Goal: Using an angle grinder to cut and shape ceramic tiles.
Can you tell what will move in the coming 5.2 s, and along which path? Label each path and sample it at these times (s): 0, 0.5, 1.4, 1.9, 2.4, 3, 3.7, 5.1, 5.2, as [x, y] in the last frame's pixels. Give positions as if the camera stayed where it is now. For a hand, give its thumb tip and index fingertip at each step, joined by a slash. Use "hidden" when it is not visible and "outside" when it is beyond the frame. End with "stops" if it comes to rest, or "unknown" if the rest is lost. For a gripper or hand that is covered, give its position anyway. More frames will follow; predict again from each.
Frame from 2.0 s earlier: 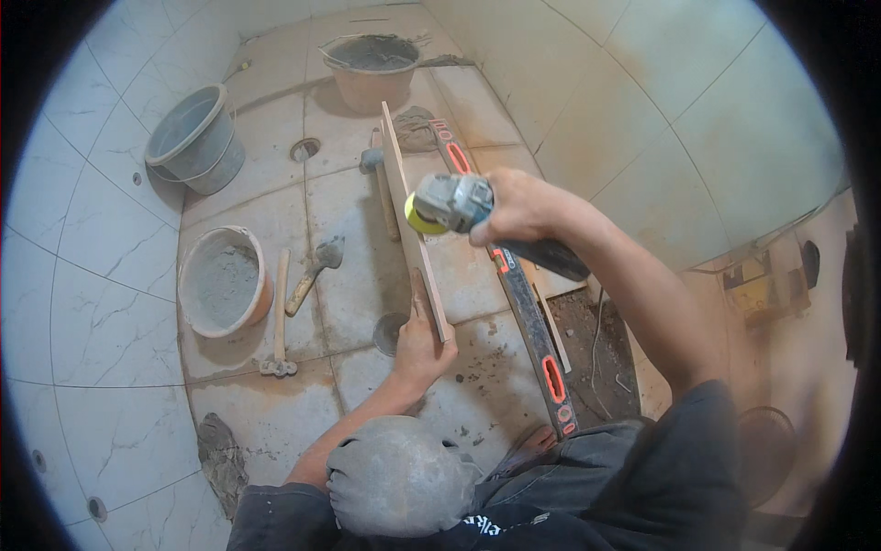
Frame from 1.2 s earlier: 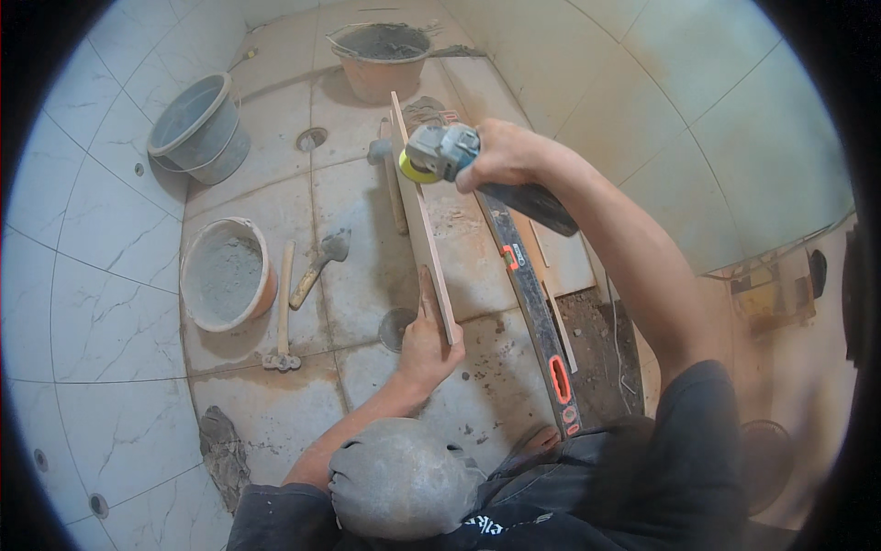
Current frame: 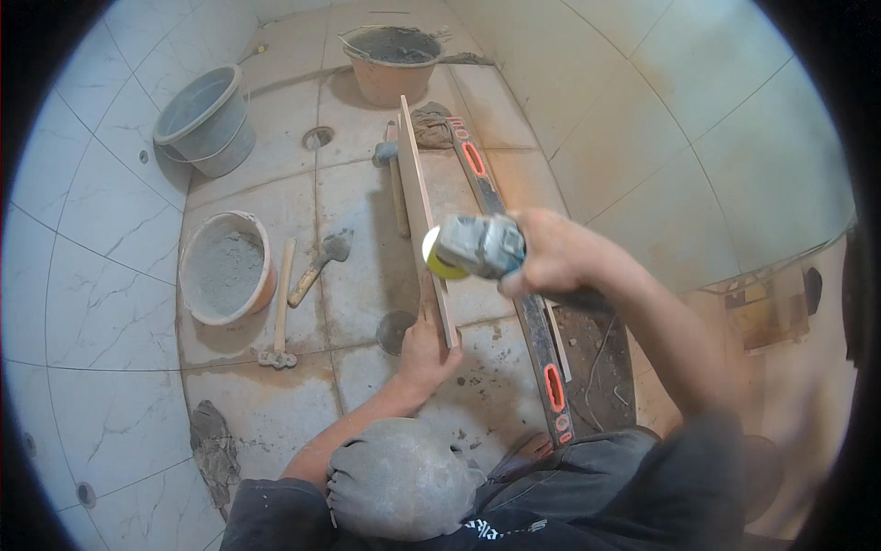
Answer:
angle grinder with yellow disc: [512, 253] [471, 143] [540, 320] [490, 169] [514, 253] [519, 263] [526, 274] [504, 198] [496, 178]
left hand: [445, 327]/[429, 279] [452, 335]/[421, 277] [463, 332]/[429, 275] stops
right hand: [508, 292]/[506, 251] [457, 163]/[471, 151] [546, 355]/[552, 302] [489, 198]/[501, 177] [523, 290]/[530, 252] [526, 305]/[538, 262] [534, 313]/[548, 269] [502, 227]/[516, 200] [496, 208]/[514, 187]

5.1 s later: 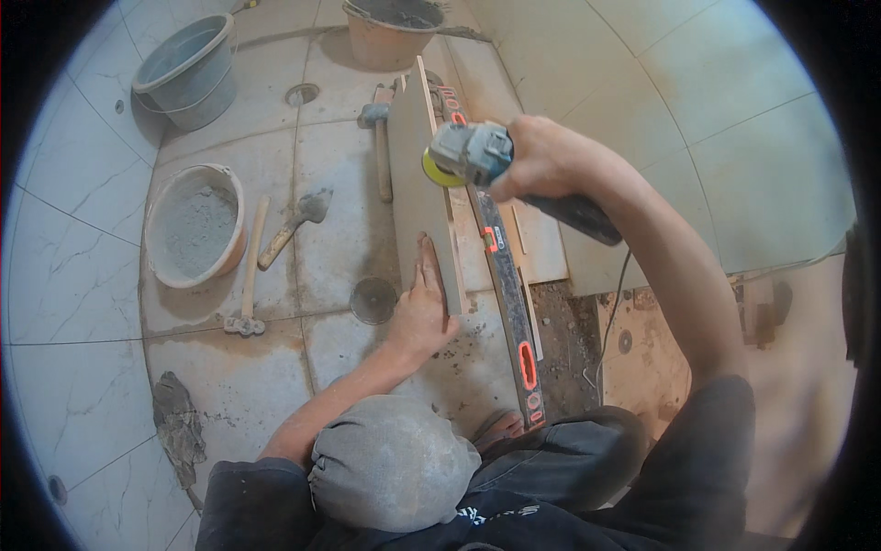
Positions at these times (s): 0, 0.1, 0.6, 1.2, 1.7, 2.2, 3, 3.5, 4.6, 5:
angle grinder with yellow disc: [505, 168] [499, 147] [527, 293] [489, 126] [498, 163] [510, 192] [469, 66] [480, 120] [468, 69] [478, 114]
right hand: [501, 196]/[516, 172] [496, 177]/[515, 159] [534, 321]/[542, 276] [485, 150]/[498, 133] [494, 195]/[503, 172] [511, 226]/[516, 192] [454, 74]/[470, 68] [477, 144]/[491, 128] [447, 79]/[463, 71] [471, 131]/[482, 118]

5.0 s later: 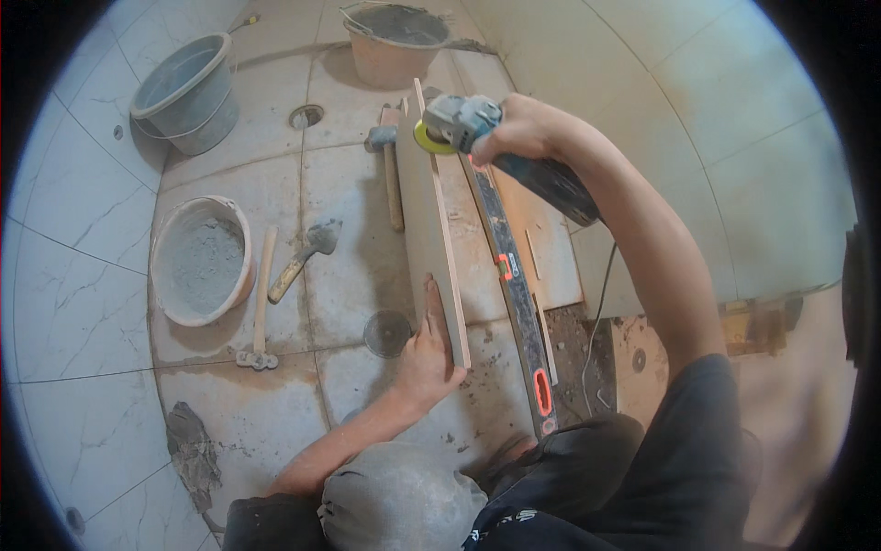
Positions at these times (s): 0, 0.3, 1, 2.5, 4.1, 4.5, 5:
angle grinder with yellow disc: [493, 142] [532, 277] [510, 203] [533, 297] [497, 156] [478, 107] [480, 111]
left hand: [452, 345]/[429, 279] [453, 345]/[424, 278] [444, 339]/[417, 277] [442, 331]/[439, 308] [450, 349]/[419, 284] stops
right hand: [487, 163]/[497, 145] [538, 318]/[533, 276] [508, 234]/[511, 210] [536, 335]/[538, 296] [490, 180]/[496, 162] [462, 116]/[472, 110] [461, 122]/[474, 116]

